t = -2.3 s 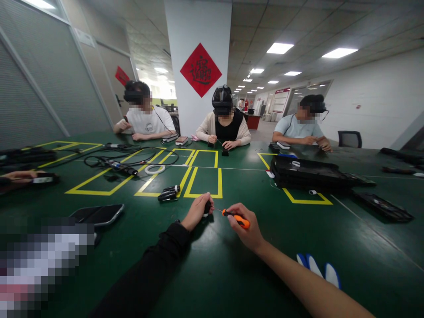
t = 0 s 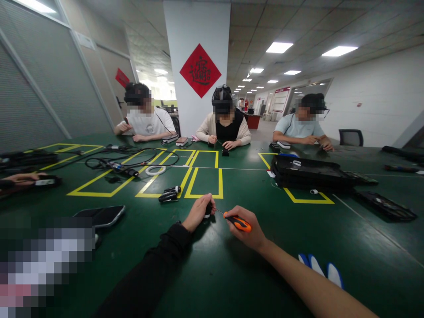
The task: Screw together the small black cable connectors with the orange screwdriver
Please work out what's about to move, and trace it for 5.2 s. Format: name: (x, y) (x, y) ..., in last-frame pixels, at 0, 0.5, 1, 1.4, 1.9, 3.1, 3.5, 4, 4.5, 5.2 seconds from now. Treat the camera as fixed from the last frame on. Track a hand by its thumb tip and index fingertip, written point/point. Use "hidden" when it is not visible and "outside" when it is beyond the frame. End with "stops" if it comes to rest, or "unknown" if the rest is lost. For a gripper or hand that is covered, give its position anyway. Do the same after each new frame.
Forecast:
orange and black screwdriver: (233, 219) (234, 218) (235, 217) (236, 212) (235, 213) (233, 210) stops
left hand: (211, 194)/(216, 204) (212, 194)/(216, 204) (216, 199)/(215, 203) (214, 196)/(215, 203) (214, 196)/(214, 203) (212, 195)/(213, 199) (215, 200)/(214, 199) (218, 203)/(216, 201) stops
right hand: (231, 223)/(227, 218) (232, 223)/(228, 217) (233, 221)/(229, 216) (238, 215)/(233, 212) (237, 217)/(232, 213) (236, 213)/(230, 209) (237, 212)/(234, 207) stops

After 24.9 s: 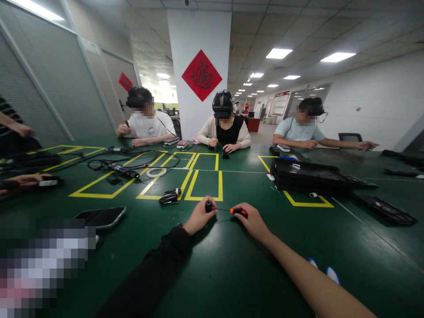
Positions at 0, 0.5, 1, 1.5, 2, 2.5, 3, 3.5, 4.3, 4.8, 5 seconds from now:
left hand: (217, 211)/(216, 207) (218, 211)/(216, 206) (216, 204)/(216, 204) (212, 203)/(212, 201) (217, 208)/(215, 204) (215, 202)/(216, 205) (218, 205)/(217, 206) (220, 211)/(217, 208) stops

